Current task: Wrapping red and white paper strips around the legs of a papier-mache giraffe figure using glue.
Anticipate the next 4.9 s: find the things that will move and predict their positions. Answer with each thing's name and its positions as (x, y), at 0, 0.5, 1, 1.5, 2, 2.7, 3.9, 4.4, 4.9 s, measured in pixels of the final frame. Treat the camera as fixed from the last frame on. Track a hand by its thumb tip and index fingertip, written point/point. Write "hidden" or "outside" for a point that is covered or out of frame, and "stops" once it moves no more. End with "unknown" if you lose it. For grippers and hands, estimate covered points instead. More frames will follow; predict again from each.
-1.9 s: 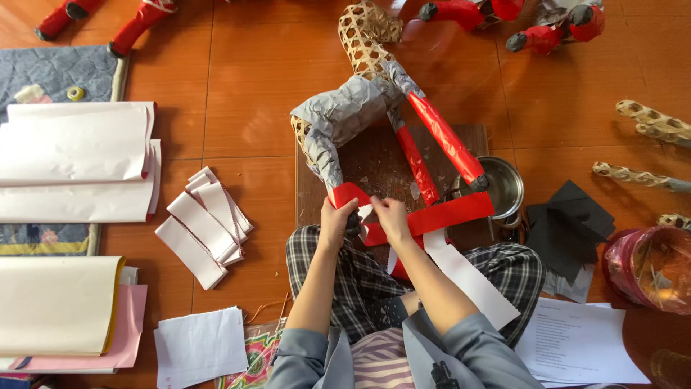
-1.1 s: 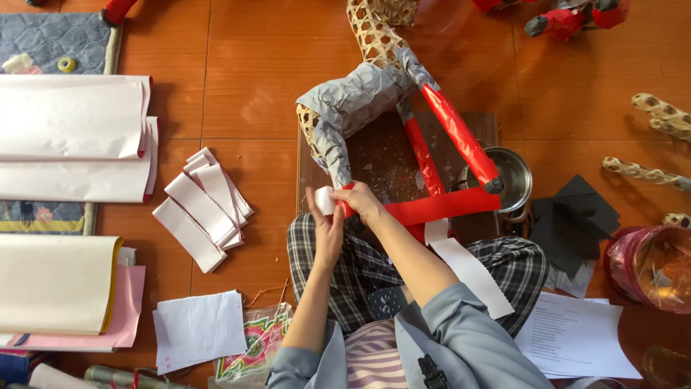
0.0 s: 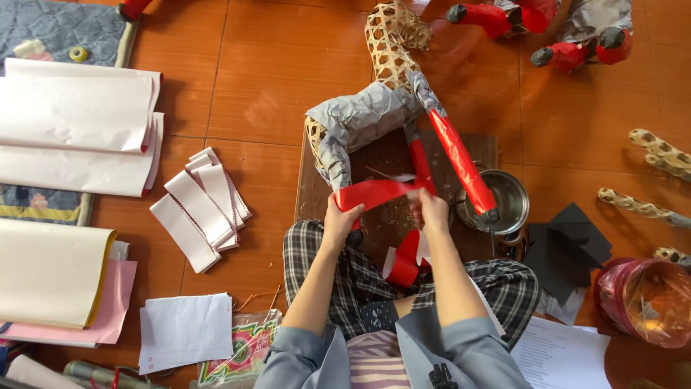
bamboo and paper animal figure: (360, 117) (360, 117) (361, 116) (355, 121) (356, 119) (348, 117) (343, 127) (345, 123) (354, 131)
long red and white paper strip: (380, 191) (347, 202) (297, 136) (385, 189) (307, 195) (367, 160) (278, 160) (303, 142) (309, 162)
left hand: (362, 204)/(342, 190) (361, 214)/(345, 191) (338, 156)/(333, 140) (356, 201)/(324, 178) (350, 202)/(317, 178) (345, 184)/(313, 169) (313, 167)/(286, 156) (302, 153)/(283, 129) (312, 149)/(311, 140)
right hand: (421, 188)/(413, 194) (332, 191)/(332, 196) (335, 192)/(343, 176) (364, 197)/(358, 201) (333, 173)/(320, 179) (351, 172)/(349, 172) (326, 169)/(316, 175) (332, 167)/(326, 184) (333, 200)/(333, 194)

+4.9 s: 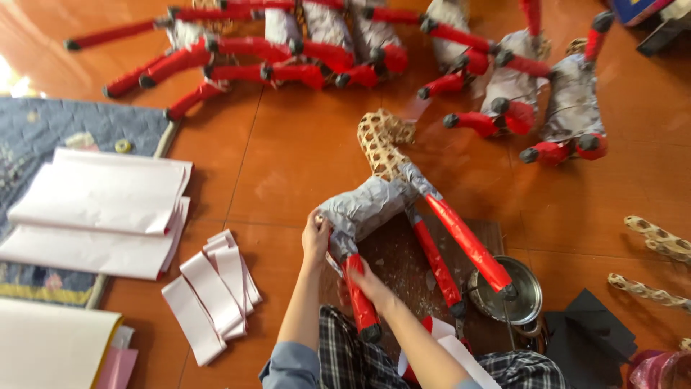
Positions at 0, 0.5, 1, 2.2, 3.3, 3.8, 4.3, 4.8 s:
bamboo and paper animal figure: (369, 205) (358, 178) (308, 193) (305, 202) stops
long red and white paper strip: (326, 232) (332, 185) (346, 209) hidden hidden hidden hidden hidden
red and white paper strip: (453, 348) (453, 348) (453, 348) (400, 349) (420, 293) (414, 295) (410, 340) (364, 282)
left hand: (330, 220)/(329, 212) (343, 295)/(343, 272) (307, 317)/(290, 291) (399, 369)/(398, 335) (492, 340)/(521, 291) (445, 322)/(443, 318) (417, 343)/(416, 337) (398, 312)/(393, 294)
right hand: (350, 268)/(349, 262) (374, 268)/(360, 245) (355, 308)/(359, 263) (445, 373)/(436, 365) (486, 320)/(478, 316) (460, 323)/(455, 321) (467, 316)/(463, 322) (411, 310)/(412, 304)

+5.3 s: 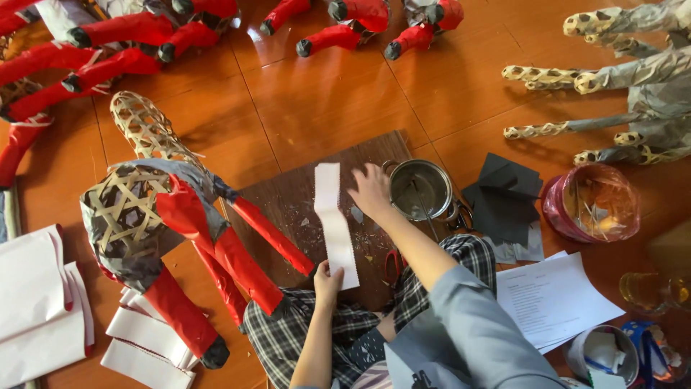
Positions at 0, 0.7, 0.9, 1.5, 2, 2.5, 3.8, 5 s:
red and white paper strip: (337, 238) (338, 223) (331, 215) (343, 229) (340, 229) (339, 231) (336, 221) (332, 239)
red and white paper strip: (327, 178) (328, 252) stops
thin glue brush: (424, 211) (428, 195) (413, 210) (350, 239) (325, 185) (335, 200) (286, 225) (429, 215)
left hand: (344, 266)/(337, 257) (340, 260)/(335, 254) (340, 259)/(335, 259) (354, 272)/(351, 263) (356, 279)/(359, 271) (356, 280)/(358, 273) (361, 281)/(359, 271) (312, 229)/(321, 208)
right hand: (348, 192)/(354, 170) (429, 201)/(431, 190) (425, 211)/(422, 210) (382, 259)/(369, 240) (355, 214)/(347, 189) (360, 227)/(351, 203) (313, 240)/(305, 229) (379, 229)/(377, 224)

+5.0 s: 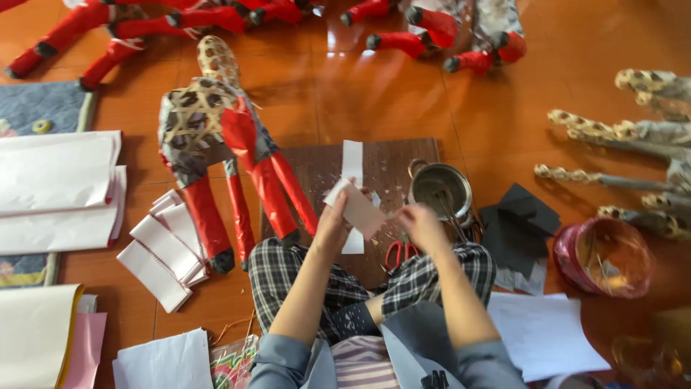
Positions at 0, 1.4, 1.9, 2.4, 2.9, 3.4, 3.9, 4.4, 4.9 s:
red and white paper strip: (356, 207) (385, 171) (383, 175) (254, 238) (263, 227) (250, 152) (240, 161) (238, 166) (243, 171)
left hand: (342, 191)/(354, 179) (362, 165)/(364, 145) (359, 167)/(366, 146) (178, 237)/(187, 220) (239, 251)/(241, 242) (182, 197)/(177, 193) (213, 171)/(210, 176) (232, 183)/(229, 167) (231, 172)/(229, 166)
right hand: (399, 217)/(399, 213) (442, 250)/(446, 230) (441, 202)/(430, 197) (358, 251)/(356, 247) (263, 216)/(261, 213) (263, 126)/(260, 129) (248, 145)/(252, 149) (251, 150)/(255, 155) (251, 163)/(260, 163)

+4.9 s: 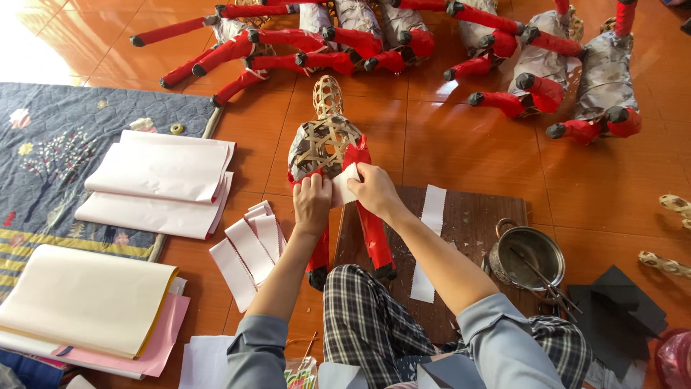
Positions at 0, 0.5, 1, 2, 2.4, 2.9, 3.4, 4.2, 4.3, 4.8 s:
bamboo and paper animal figure: (327, 149) (338, 142) (340, 152) (339, 161) (341, 160) (344, 159) (340, 172) stops
red and white paper strip: (337, 186) (314, 173) (312, 177) (314, 188) (317, 191) (316, 193) (316, 210) hidden hidden hidden
red and white paper strip: (429, 240) (429, 240) (429, 240) (429, 240) (429, 240) (429, 240) (429, 240) (429, 240) (429, 240) (467, 251)
thin glue brush: (543, 278) (543, 278) (543, 278) (543, 278) (543, 278) (543, 278) (543, 278) (543, 278) (543, 278) (549, 291)
left hand: (324, 185)/(323, 179) (314, 178)/(312, 166) (294, 174)/(298, 171) (297, 177)/(302, 174) (298, 173)/(304, 179) (284, 184)/(287, 175) (335, 290)/(316, 262) (410, 333)/(410, 321) (423, 322)/(415, 309) (430, 315)/(417, 303)
right hand: (350, 179)/(356, 181) (320, 162)/(322, 166) (323, 192)/(327, 161) (326, 187)/(328, 162) (328, 187)/(330, 163) (329, 183)/(328, 161) (377, 266)/(403, 232) (461, 312)/(458, 304) (504, 310)/(498, 295) (545, 314)/(555, 311)

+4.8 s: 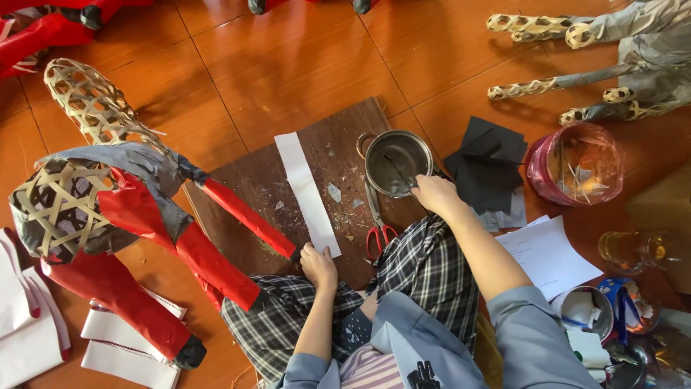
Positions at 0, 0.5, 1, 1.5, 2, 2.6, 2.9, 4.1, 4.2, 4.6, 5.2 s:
red and white paper strip: (307, 194) (311, 199) (309, 203) (314, 214) (310, 215) (306, 217) (308, 215) (301, 227) (297, 234) (310, 258) (194, 239)
thin glue brush: (402, 175) (415, 165) (385, 189) (336, 218) (307, 167) (311, 195) (304, 180) hidden hidden hidden hidden
left hand: (327, 246)/(310, 243) (330, 246)/(317, 246) (334, 247)/(326, 244) (343, 259)/(338, 244) (342, 265)/(338, 249) (340, 266)/(335, 250) (339, 263)/(335, 249) (299, 239)/(305, 229) (297, 243)/(304, 232) (309, 249)/(317, 247) (166, 262)/(187, 243)
right hand: (410, 191)/(418, 181) (422, 182)/(422, 175) (392, 219)/(384, 213) (360, 246)/(350, 224) (332, 195)/(318, 171) (332, 222)/(327, 200) (319, 206)/(315, 191) (398, 305)/(385, 284) (416, 272)/(411, 255) (367, 242)/(365, 233) (199, 243)/(196, 236)

